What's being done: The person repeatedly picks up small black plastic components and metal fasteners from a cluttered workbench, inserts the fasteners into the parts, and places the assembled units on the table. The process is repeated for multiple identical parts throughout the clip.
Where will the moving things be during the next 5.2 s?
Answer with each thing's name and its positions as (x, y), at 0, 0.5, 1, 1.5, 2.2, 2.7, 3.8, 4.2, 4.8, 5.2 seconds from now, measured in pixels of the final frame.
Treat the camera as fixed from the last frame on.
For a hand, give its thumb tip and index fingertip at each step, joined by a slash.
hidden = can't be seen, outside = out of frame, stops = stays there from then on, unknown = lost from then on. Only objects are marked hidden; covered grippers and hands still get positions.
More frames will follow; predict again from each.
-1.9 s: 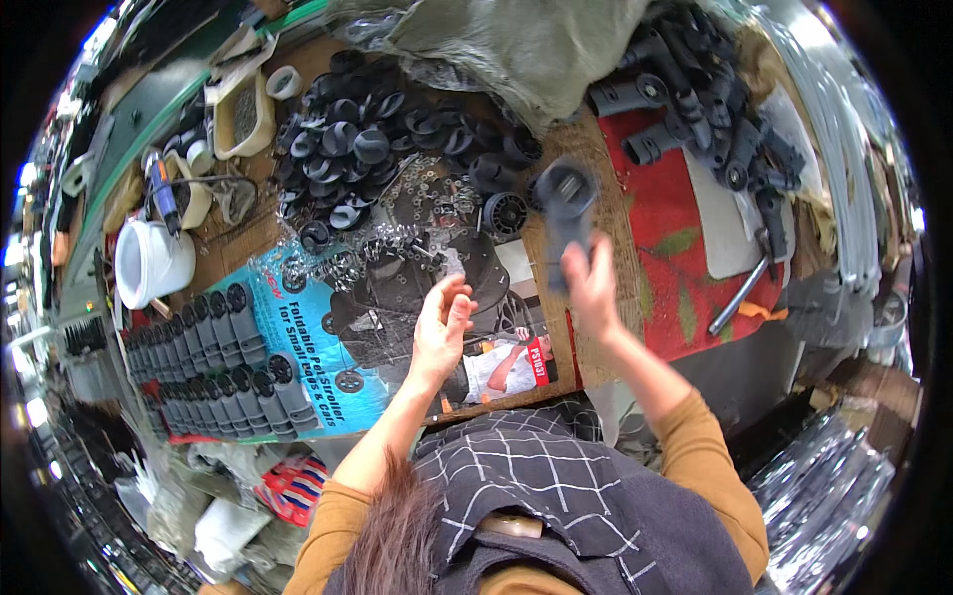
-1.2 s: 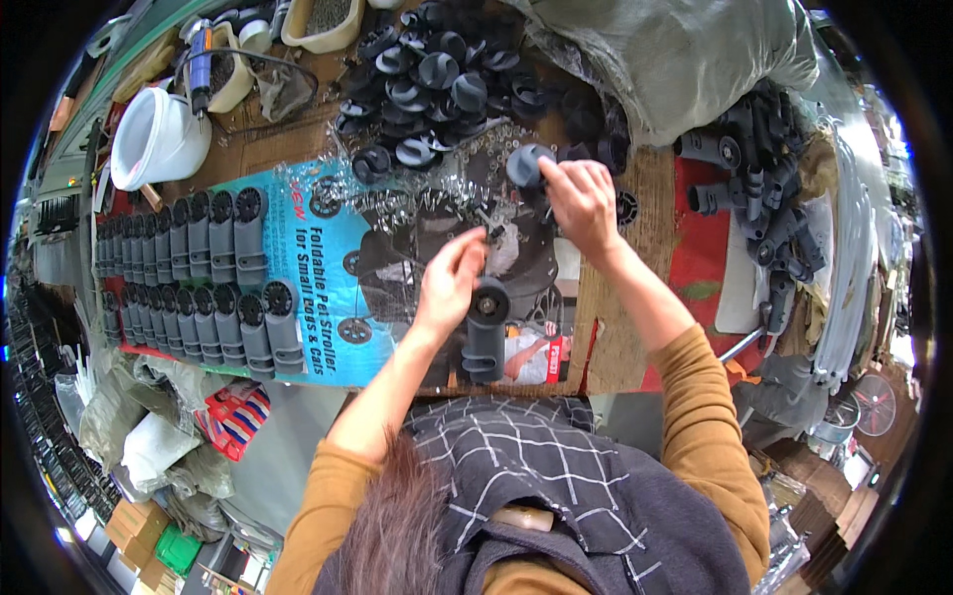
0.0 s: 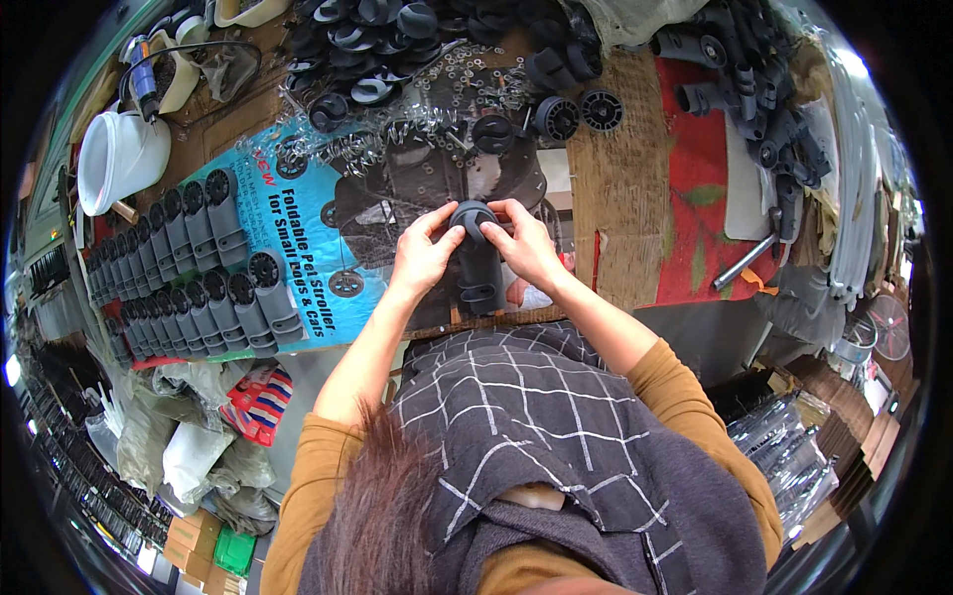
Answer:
grey plastic joint housing: (478, 268) (480, 278) (480, 235) (492, 230) (532, 245) (630, 238) (632, 247) stops
grey plastic joint housing: (704, 97) (704, 97) (704, 97) (704, 97) (704, 97) (704, 97) (469, 268) stops
round dark plastic cap: (474, 222) (475, 240) (469, 205) (496, 197) (535, 203) (638, 217) (645, 221) stops
round dark plastic cap: (493, 134) (493, 134) (493, 134) (493, 134) (493, 134) (493, 134) (487, 135) (493, 187) (469, 228) (469, 226)
left hand: (460, 231)/(451, 206) (466, 257)/(460, 222) (472, 214)/(439, 188) (421, 156)/(481, 169) (461, 165)/(505, 167) (510, 166)/(523, 175) (473, 218)/(457, 209) (448, 204)/(454, 196) (457, 232)/(447, 205) (456, 232)/(451, 205)
right hand: (484, 227)/(490, 209) (481, 243)/(488, 223) (467, 269)/(498, 223) (478, 282)/(488, 237) (518, 233)/(546, 201) (607, 234)/(645, 232) (499, 153)/(496, 133) (507, 195)/(503, 186) (483, 230)/(496, 215) (479, 234)/(486, 212)

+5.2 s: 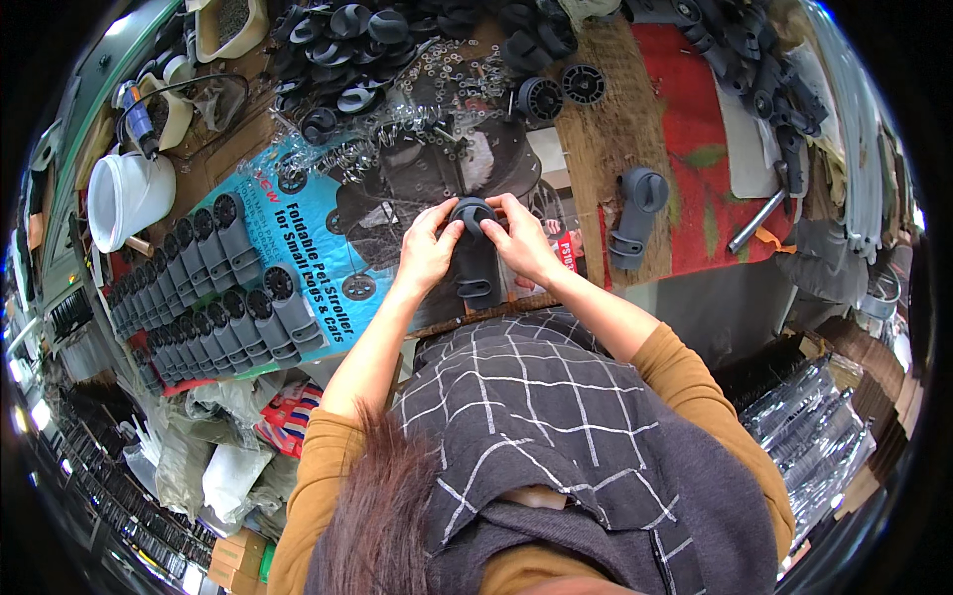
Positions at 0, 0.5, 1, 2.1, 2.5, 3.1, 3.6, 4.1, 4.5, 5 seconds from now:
grey plastic joint housing: (636, 220) (636, 220) (636, 220) (636, 220) (636, 220) (624, 249) (609, 323) (565, 293) hidden hidden
grey plastic joint housing: (475, 260) (485, 266) (476, 219) (518, 269) (518, 254) (534, 275) (611, 347) (569, 310) hidden hidden
round dark plastic cap: (645, 189) (645, 189) (645, 189) (645, 189) (645, 189) (651, 219) (629, 316) hidden hidden hidden
round dark plastic cap: (472, 217) (473, 229) (470, 182) (519, 217) (523, 216) (545, 223) (640, 346) hidden hidden hidden
white plastic bag: hidden hidden hidden hidden (616, 333) (616, 333) (616, 333) (616, 333) (574, 327) (651, 351)
left hand: (460, 225)/(451, 199) (469, 252)/(459, 216) (434, 196)/(430, 167) (453, 174)/(498, 183) (460, 171)/(504, 182) (557, 262)/(532, 191) (582, 294)/(587, 254) (520, 267)/(526, 245) (521, 269)/(526, 253) (542, 203)/(544, 186)
right hand: (482, 223)/(487, 201) (479, 230)/(484, 216) (462, 257)/(478, 216) (522, 215)/(533, 227) (494, 294)/(541, 231) (622, 261)/(608, 231) (607, 340)/(599, 329) (549, 314)/(563, 318) (522, 380)/(516, 369) (665, 158)/(671, 162)

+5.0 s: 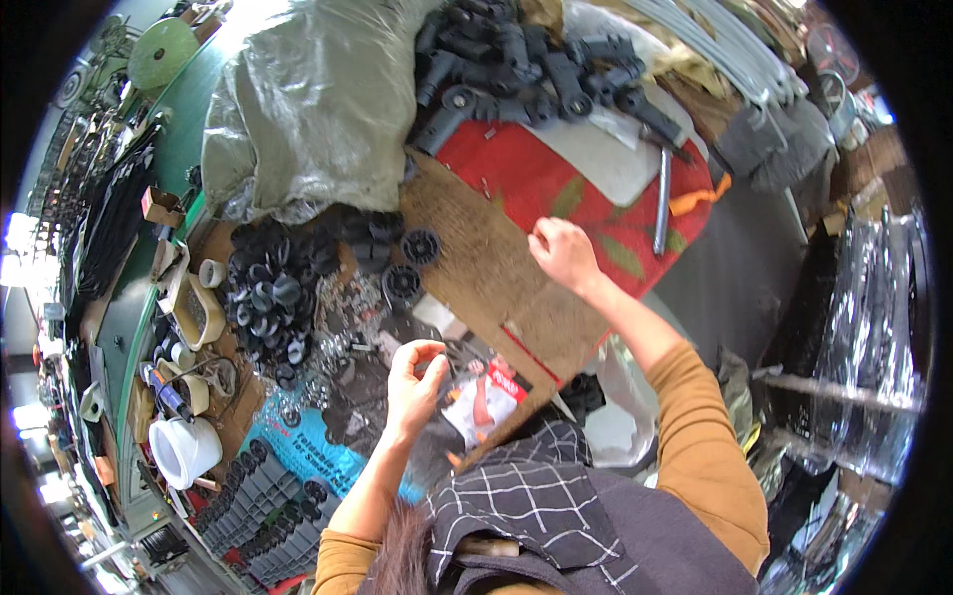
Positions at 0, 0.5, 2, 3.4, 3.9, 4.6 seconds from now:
grey plastic joint housing: (445, 119) (455, 114) (407, 399) (421, 422) (434, 424) (450, 432)
grey plastic joint housing: hidden (517, 146) (481, 263) (506, 269) stops
round dark plastic cap: hidden hidden hidden (399, 424) (402, 401) (421, 410)
left hand: (443, 360)/(438, 346) (458, 154)/(440, 114) (413, 405)/(398, 390) (401, 422)/(399, 424) (413, 409)/(398, 390) (434, 423)/(419, 398)
right hand: (530, 240)/(541, 237) (540, 166)/(532, 131) (486, 279)/(468, 240) (421, 414)/(431, 411) (423, 396)/(418, 373) (432, 405)/(433, 391)

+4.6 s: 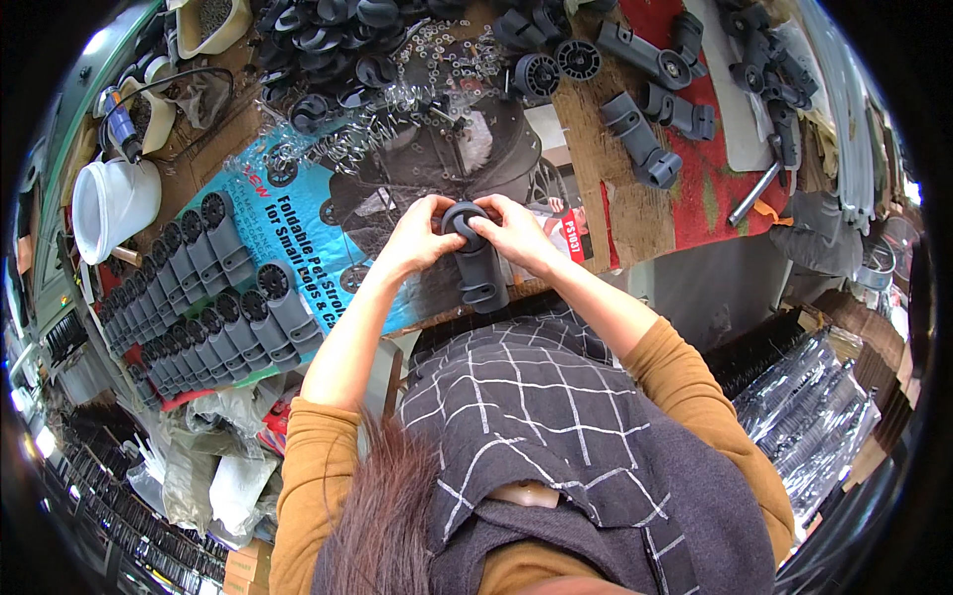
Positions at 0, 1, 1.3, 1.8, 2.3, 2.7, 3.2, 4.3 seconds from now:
grey plastic joint housing: (476, 260) (497, 238) (521, 261) (561, 220) (603, 209) stops
grey plastic joint housing: (640, 140) (640, 140) (640, 140) (640, 140) (639, 132) (500, 213) (459, 249) (462, 254)
round dark plastic cap: (465, 222) (498, 203) (524, 217) (567, 190) (608, 177) stops
round dark plastic cap: hidden hidden hidden hidden hidden hidden (373, 74) (450, 210)
left hand: (460, 242)/(452, 206) (434, 171)/(473, 179) (474, 179)/(504, 185) (517, 139)/(555, 170) (557, 184)/(540, 161) (523, 204)/(497, 162) (405, 209)/(388, 195) (438, 215)/(424, 196)
right hand: (472, 221)/(474, 206) (495, 246)/(509, 210) (522, 214)/(539, 218) (539, 238)/(582, 195) (642, 159)/(680, 138) (508, 150)/(522, 138) (361, 84)/(376, 58) (465, 212)/(473, 197)

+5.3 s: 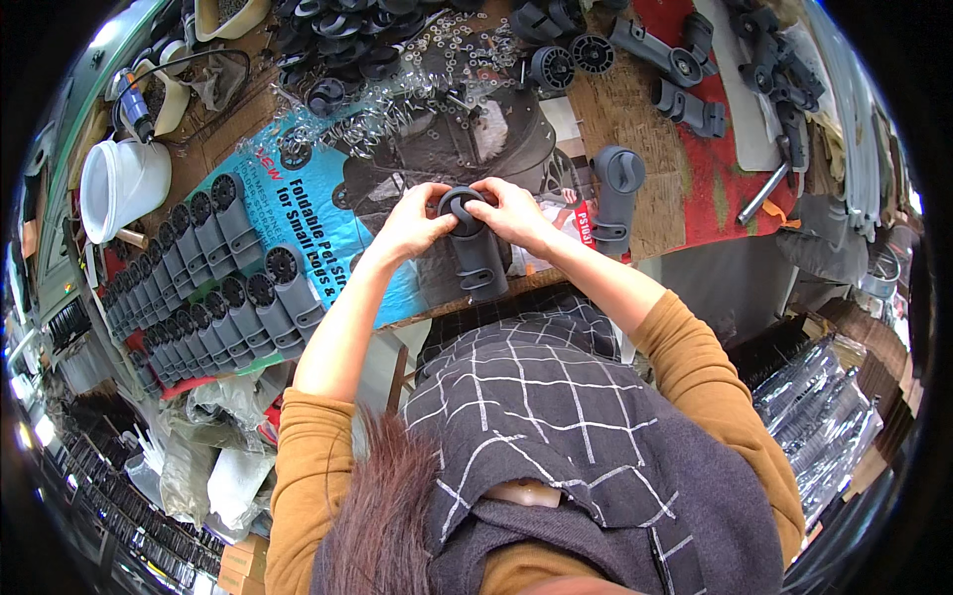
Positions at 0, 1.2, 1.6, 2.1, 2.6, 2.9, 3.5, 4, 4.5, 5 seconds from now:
grey plastic joint housing: (615, 199) (615, 199) (615, 199) (615, 199) (609, 184) (608, 246) (607, 314) hidden hidden hidden
grey plastic joint housing: (475, 248) (471, 234) (500, 275) (496, 233) (499, 216) (525, 227) (601, 328) hidden hidden hidden
grey plastic joint housing: (688, 109) (688, 109) (688, 109) (688, 109) (688, 109) (688, 109) (688, 109) (688, 109) (671, 111) (482, 221)
round dark plastic cap: (619, 168) (619, 168) (619, 168) (619, 168) (621, 168) (645, 220) (637, 310) hidden hidden hidden
round dark plastic cap: (463, 207) (471, 198) (496, 218) (501, 198) (503, 164) (536, 176) hidden hidden hidden hidden
left hand: (452, 222)/(448, 189) (393, 169)/(454, 174) (428, 186)/(473, 187) (424, 155)/(472, 164) (522, 209)/(487, 177) (548, 221)/(518, 185) (591, 321)/(594, 295) (550, 256)/(550, 249) (545, 190)/(550, 196) (485, 173)/(468, 160)
right hand: (468, 206)/(472, 193) (461, 287)/(476, 234) (499, 224)/(515, 221) (487, 281)/(527, 208) (585, 186)/(643, 178) (614, 261)/(593, 223) (615, 314)/(601, 311) (662, 258)/(665, 256) (648, 127)/(679, 94) (501, 38)/(504, 30)

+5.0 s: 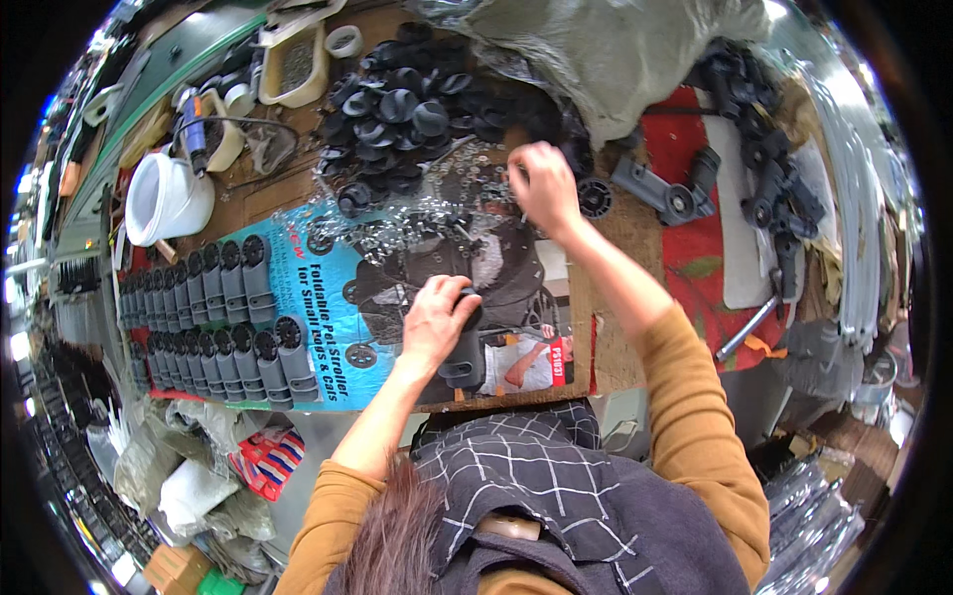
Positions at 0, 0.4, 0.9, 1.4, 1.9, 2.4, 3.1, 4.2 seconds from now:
grey plastic joint housing: (463, 342) (465, 344) (465, 344) (465, 344) (465, 344) (470, 348) (483, 361) (452, 337)
round dark plastic cap: hidden (520, 130) (493, 178) (426, 256) (469, 313) (471, 307) (485, 323) (459, 278)
left hand: (475, 300)/(464, 284) (455, 296)/(438, 275) (438, 273)/(428, 261) (422, 273)/(413, 247) (454, 316)/(442, 302) (460, 315)/(455, 291) (477, 343)/(472, 311) (397, 272)/(437, 274)
right hand: (515, 172)/(519, 165) (508, 135)/(512, 128) (501, 187)/(495, 178) (496, 235)/(506, 216) (484, 315)/(497, 319) (483, 315)/(489, 293) (491, 328)/(493, 311) (463, 353)/(467, 312)

